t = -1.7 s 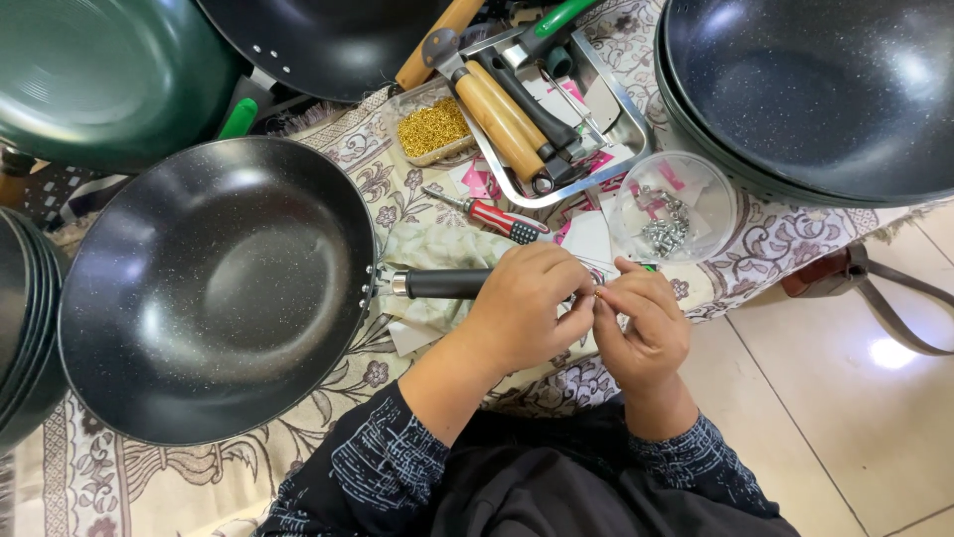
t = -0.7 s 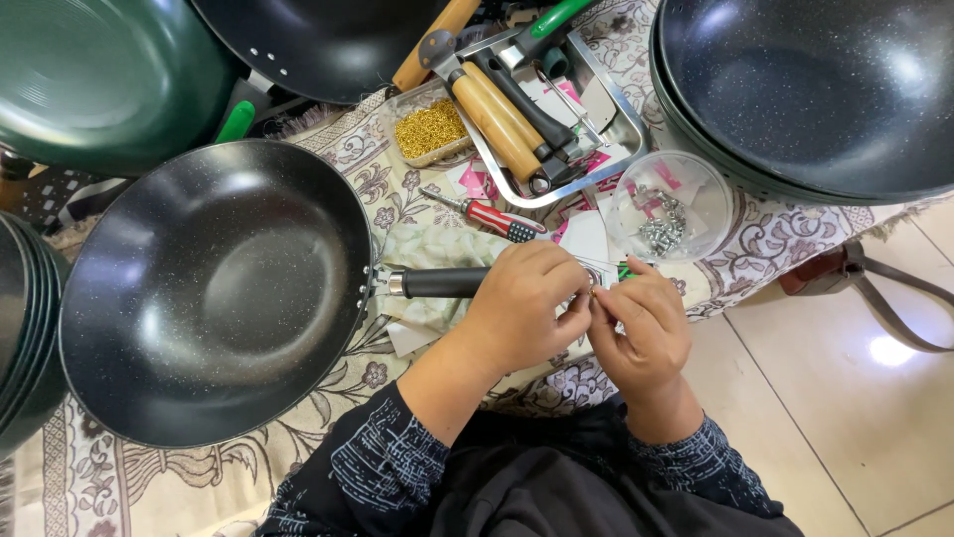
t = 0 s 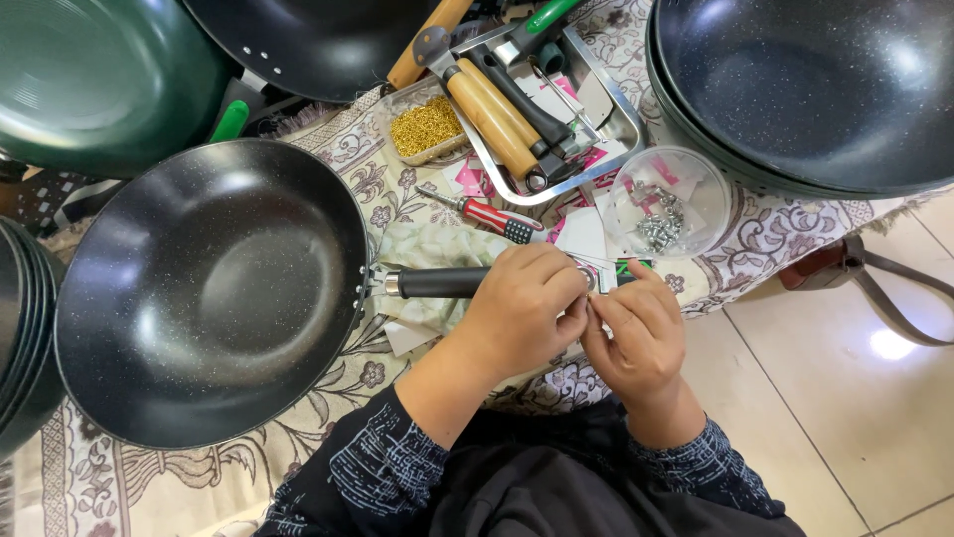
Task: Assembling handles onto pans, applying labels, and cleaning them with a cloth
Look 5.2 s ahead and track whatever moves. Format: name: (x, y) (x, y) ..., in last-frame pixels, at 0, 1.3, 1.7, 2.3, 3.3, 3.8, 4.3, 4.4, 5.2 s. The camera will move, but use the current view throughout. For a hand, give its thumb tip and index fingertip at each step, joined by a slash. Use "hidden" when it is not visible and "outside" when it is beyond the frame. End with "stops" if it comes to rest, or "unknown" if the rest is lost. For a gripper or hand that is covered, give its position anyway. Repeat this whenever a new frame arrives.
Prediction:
left hand: (578, 286)/(568, 298) (583, 304)/(579, 303) (581, 309)/(578, 306) (584, 305)/(575, 311) (584, 304)/(588, 308) (587, 303)/(587, 303) (590, 300)/(583, 300) stops

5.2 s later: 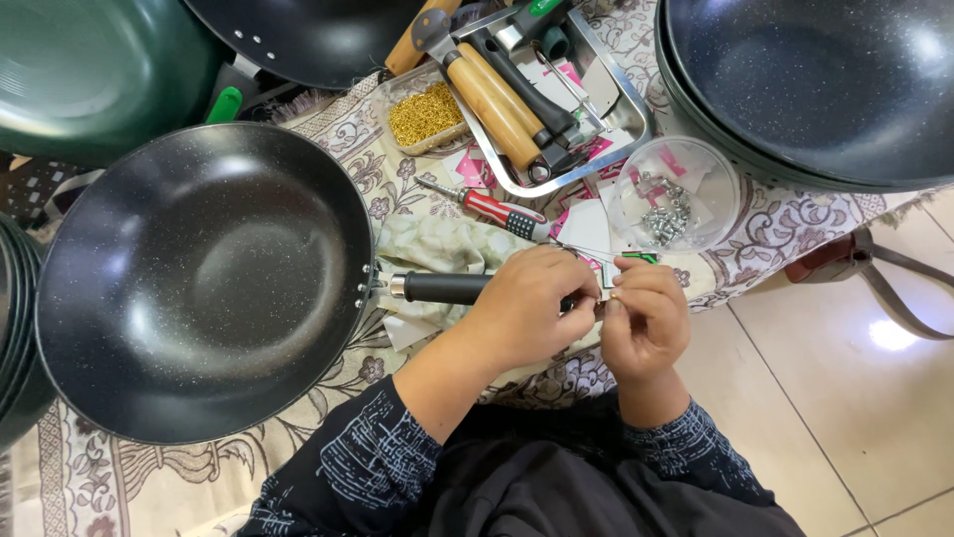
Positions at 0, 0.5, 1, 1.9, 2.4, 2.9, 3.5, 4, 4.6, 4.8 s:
black speckled pan with dark handle: (206, 283) (204, 289) (207, 286) (205, 277) (190, 282) stops
pink and white label tag: (601, 310) (599, 302) (601, 291) (613, 292) (609, 305) hidden hidden hidden hidden hidden
small gold tag fastener: (607, 300) (604, 287) (604, 278) (610, 277) (608, 282) stops
left hand: (594, 292)/(589, 298) (588, 276)/(583, 284) (586, 264)/(585, 273) (596, 264)/(586, 266) (592, 275)/(584, 278) stops
right hand: (612, 296)/(614, 293) (606, 288)/(613, 285) (613, 283)/(613, 277) (635, 286)/(623, 286) (617, 285)/(616, 282) (605, 286)/(609, 284) stops

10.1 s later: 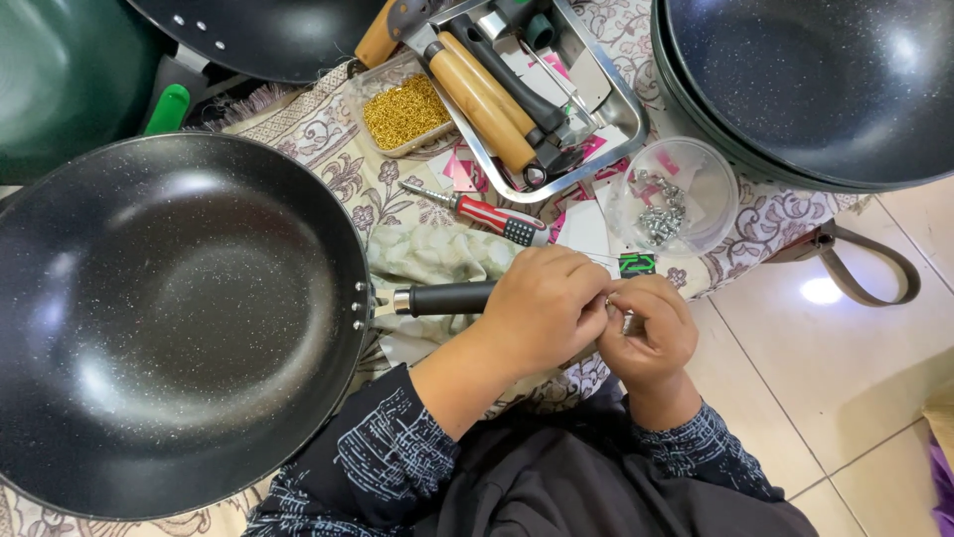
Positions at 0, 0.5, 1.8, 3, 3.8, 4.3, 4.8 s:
black speckled pan with dark handle: (170, 322) (164, 329) (168, 336) (146, 353) (180, 338) (176, 344) (169, 355)
pale green cloth: (434, 264) (434, 264) (434, 264) (418, 268) (443, 288) (484, 369) (251, 385)
pink and white label tag: hidden (606, 308) hidden (478, 221) stops
left hand: (602, 292)/(598, 292) (599, 281)/(602, 274) (259, 458)/(245, 442) (271, 476)/(262, 459) (211, 509)/(187, 493) (224, 497)/(194, 497) (258, 490)/(234, 498)
right hand: (615, 294)/(614, 304) (629, 295)/(628, 287) (550, 243)/(540, 213) (453, 277)/(431, 256) (484, 278)/(465, 257) (504, 348)/(501, 320) (305, 356)/(273, 354)

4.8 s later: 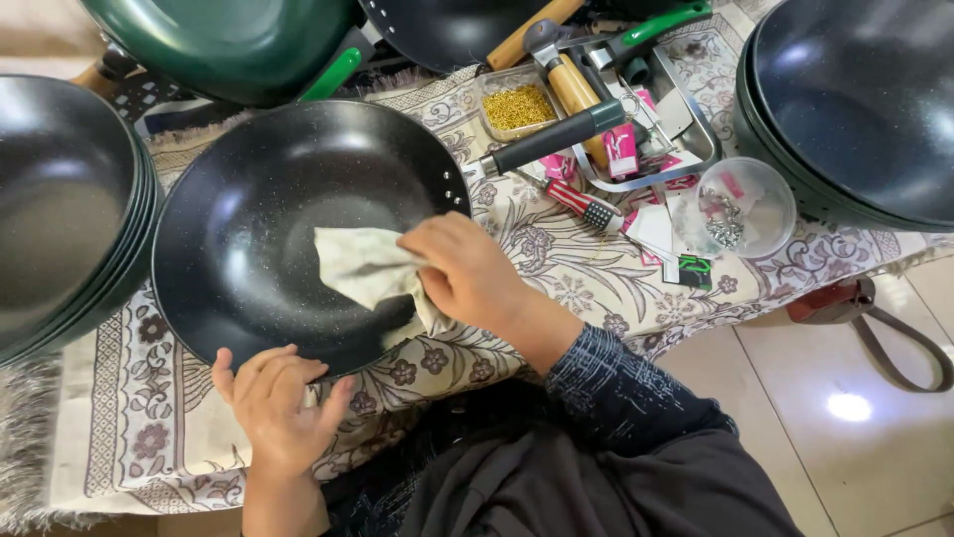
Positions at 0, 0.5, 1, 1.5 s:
black speckled pan with dark handle: (312, 239) (315, 237) (351, 240) (350, 237)
pale green cloth: (376, 273) (402, 313) (435, 303) (379, 266)
left hand: (348, 371)/(322, 378) (357, 374)/(329, 376) (393, 380)/(361, 372) (392, 380)/(356, 374)
right hand: (423, 262)/(404, 248) (420, 314)/(427, 310) (459, 305)/(450, 282) (508, 269)/(518, 277)

